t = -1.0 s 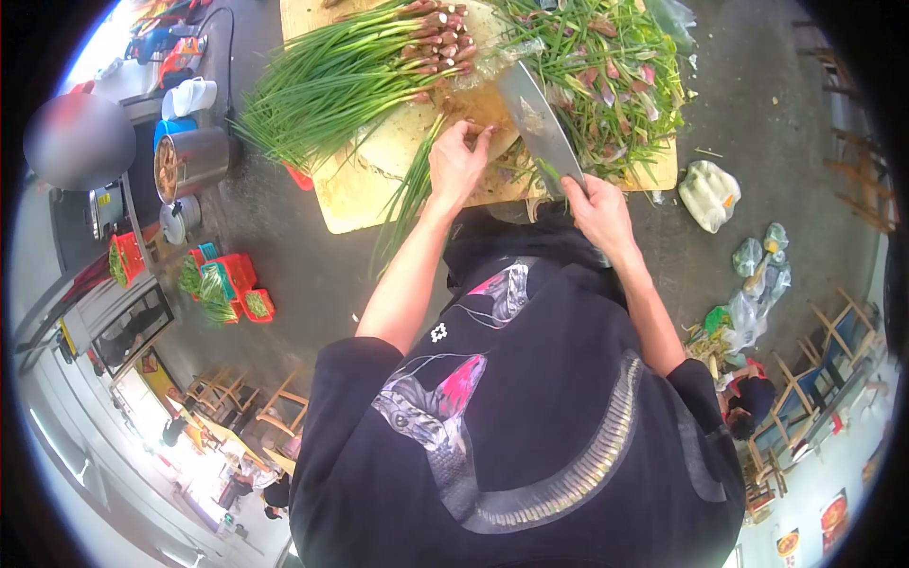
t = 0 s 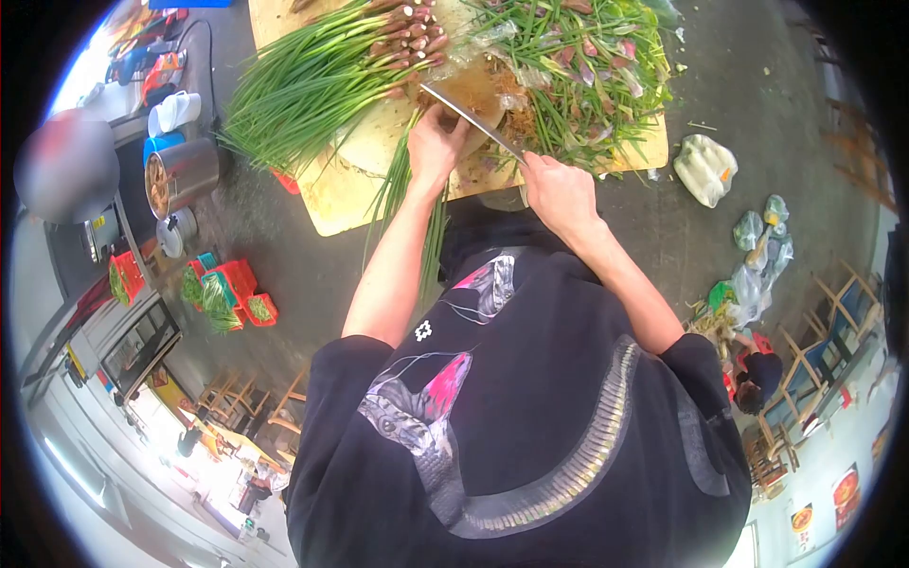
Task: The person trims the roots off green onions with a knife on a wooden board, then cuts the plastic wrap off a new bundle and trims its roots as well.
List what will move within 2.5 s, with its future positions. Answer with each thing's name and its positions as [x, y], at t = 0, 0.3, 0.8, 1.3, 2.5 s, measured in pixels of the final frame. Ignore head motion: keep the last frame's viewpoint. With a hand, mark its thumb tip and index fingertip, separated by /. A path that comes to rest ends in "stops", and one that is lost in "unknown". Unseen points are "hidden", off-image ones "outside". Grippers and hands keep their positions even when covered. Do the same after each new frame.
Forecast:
steel cleaver knife: [476, 122] [476, 121] [480, 119] [495, 96] [493, 90]
left hand: [467, 117]/[456, 123] [468, 118]/[454, 125] [471, 118]/[457, 124] [470, 113]/[462, 112] [421, 109]/[410, 104]
right hand: [524, 169]/[530, 164] [524, 168]/[531, 165] [528, 170]/[533, 173] [530, 146]/[540, 154] [524, 143]/[536, 148]

